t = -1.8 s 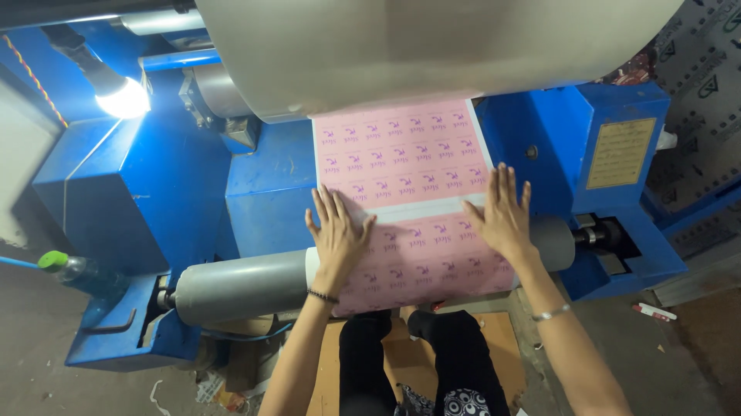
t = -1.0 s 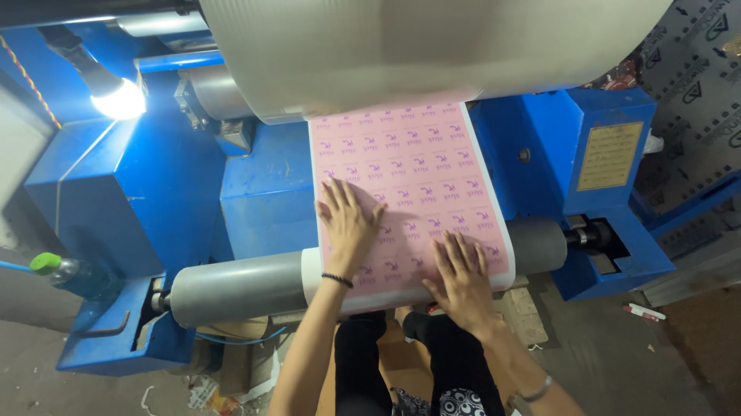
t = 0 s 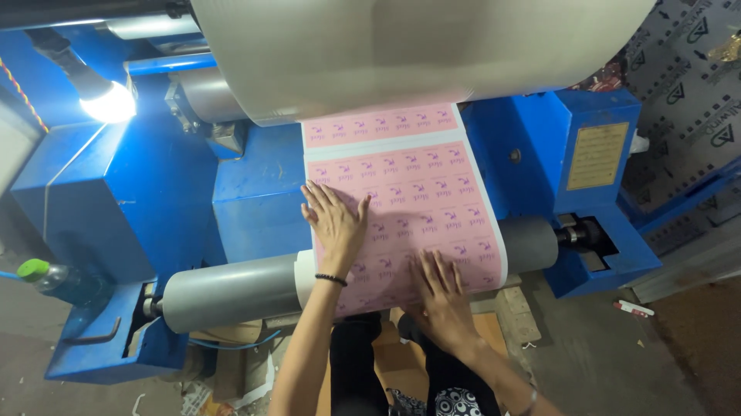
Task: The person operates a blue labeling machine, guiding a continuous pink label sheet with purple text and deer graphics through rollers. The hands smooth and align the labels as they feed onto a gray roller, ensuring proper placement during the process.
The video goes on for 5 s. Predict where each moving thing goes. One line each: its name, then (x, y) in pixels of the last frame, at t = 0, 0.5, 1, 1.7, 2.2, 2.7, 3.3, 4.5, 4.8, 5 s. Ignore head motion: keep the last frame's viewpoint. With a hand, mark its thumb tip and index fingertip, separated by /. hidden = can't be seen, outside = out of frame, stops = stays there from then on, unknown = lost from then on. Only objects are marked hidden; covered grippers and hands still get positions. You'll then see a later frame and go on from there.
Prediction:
left hand: (368, 196)/(316, 183) (450, 296)/(405, 250) (357, 211)/(308, 195) (397, 300)/(350, 271) (384, 250)/(338, 228) (392, 307)/(358, 281) (424, 268)/(380, 236) (410, 292)/(363, 261) (372, 246)/(324, 224) (371, 220)/(323, 203)
right hand: (400, 308)/(417, 259) (434, 191)/(471, 163) (346, 323)/(359, 261) (385, 244)/(416, 200) (430, 276)/(459, 235) (380, 232)/(410, 192) (458, 235)/(494, 199) (425, 205)/(461, 173) (364, 282)/(375, 234) (378, 320)/(388, 270)

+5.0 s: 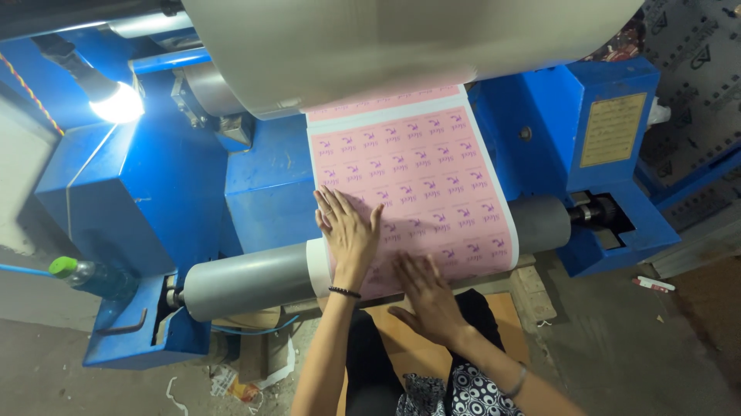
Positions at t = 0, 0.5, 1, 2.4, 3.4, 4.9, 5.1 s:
left hand: (379, 207)/(330, 191) (409, 271)/(366, 242) (375, 232)/(331, 211) (405, 231)/(364, 207) (387, 205)/(338, 187) (422, 207)/(379, 182) (434, 235)/(395, 207)
right hand: (389, 306)/(398, 257) (433, 191)/(465, 156) (395, 270)/(413, 223) (427, 269)/(437, 239) (402, 278)/(417, 243) (413, 298)/(419, 266) (460, 264)/(469, 242)

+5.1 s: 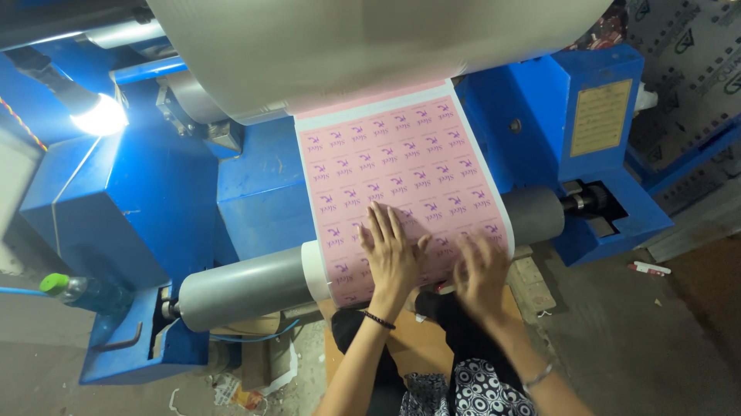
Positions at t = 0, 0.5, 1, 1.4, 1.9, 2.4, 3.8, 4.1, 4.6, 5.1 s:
left hand: (427, 235)/(387, 209) (435, 302)/(406, 265) (378, 212)/(336, 190) (420, 241)/(387, 215) (413, 290)/(390, 268) (389, 198)/(353, 177) (375, 209)/(339, 189) (393, 220)/(357, 198) (410, 278)/(378, 252) (374, 248)/(345, 228)
right hand: (454, 263)/(462, 240) (401, 200)/(426, 166) (410, 285)/(421, 251) (464, 246)/(477, 224) (383, 232)/(401, 192) (397, 289)/(411, 252) (391, 287)/(403, 250) (409, 307)/(413, 278) (426, 188)/(456, 159) (385, 283)/(393, 247)

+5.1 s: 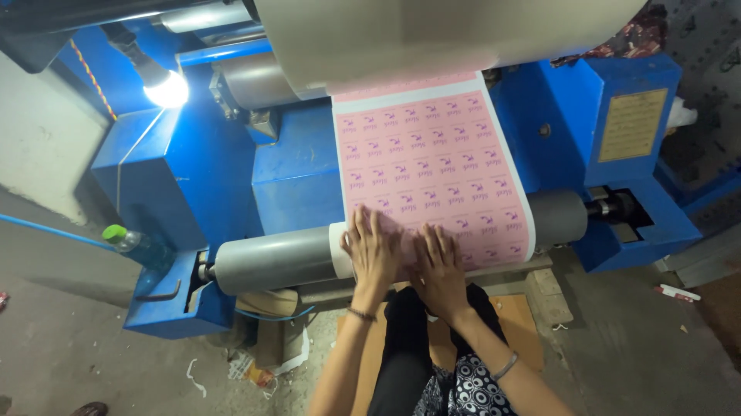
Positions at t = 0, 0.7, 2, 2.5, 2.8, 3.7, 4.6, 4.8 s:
left hand: (400, 233)/(374, 212) (433, 260)/(408, 229) (428, 255)/(398, 225) (399, 235)/(368, 216) (417, 203)/(380, 180) (396, 242)/(365, 219) (414, 279)/(383, 253) (412, 251)/(381, 225)
right hand: (407, 268)/(418, 233) (478, 193)/(509, 166) (467, 190)/(496, 163) (428, 256)/(443, 222) (446, 281)/(460, 254) (402, 251)/(421, 210) (429, 225)/(454, 191) (434, 246)/(460, 210)

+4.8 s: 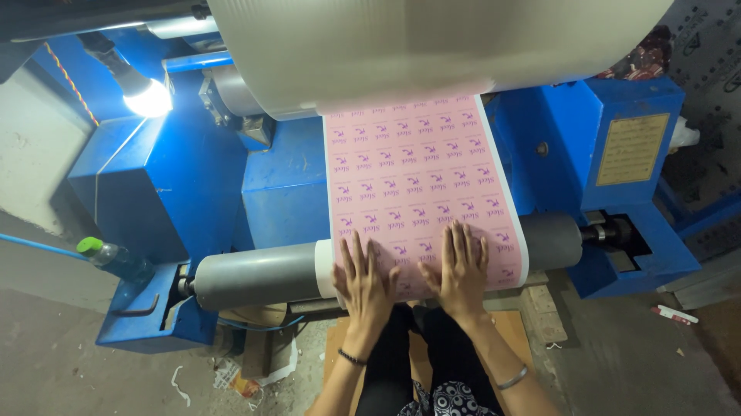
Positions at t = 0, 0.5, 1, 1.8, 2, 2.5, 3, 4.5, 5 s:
left hand: (399, 268)/(368, 241) (403, 236)/(363, 212) (407, 295)/(375, 265) (409, 222)/(378, 198) (414, 245)/(384, 218) (428, 319)/(396, 281) (388, 252)/(349, 229) (427, 224)/(396, 197) (432, 298)/(412, 262)
right hand: (422, 265)/(449, 228) (446, 303)/(464, 275) (437, 203)/(473, 176) (444, 299)/(462, 270) (469, 284)/(487, 260) (385, 193)/(420, 161) (427, 298)/(438, 262) (448, 310)/(461, 278) (468, 223)/(499, 197)

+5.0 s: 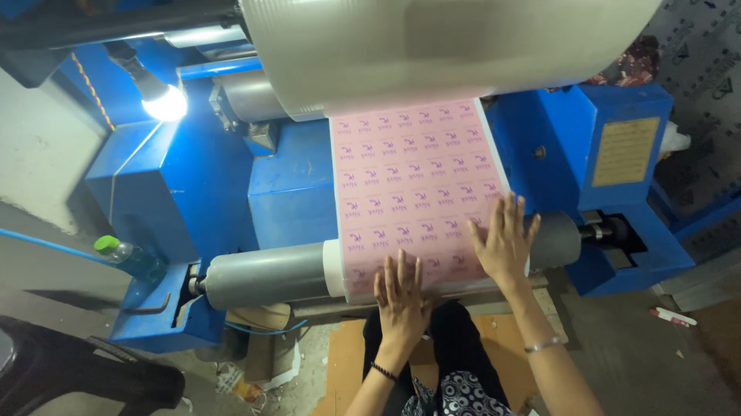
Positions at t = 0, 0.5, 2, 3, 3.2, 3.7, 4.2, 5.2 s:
left hand: (435, 295)/(416, 260) (400, 276)/(373, 251) (395, 234)/(365, 214) (416, 303)/(390, 275) (402, 288)/(378, 264) (403, 232)/(369, 208) (408, 295)/(379, 264) (403, 231)/(369, 209)
right hand: (470, 223)/(500, 197) (393, 261)/(407, 224) (409, 286)/(432, 250) (404, 237)/(423, 204) (402, 268)/(417, 233) (422, 312)/(434, 282) (452, 200)/(478, 170) (492, 241)/(508, 218)

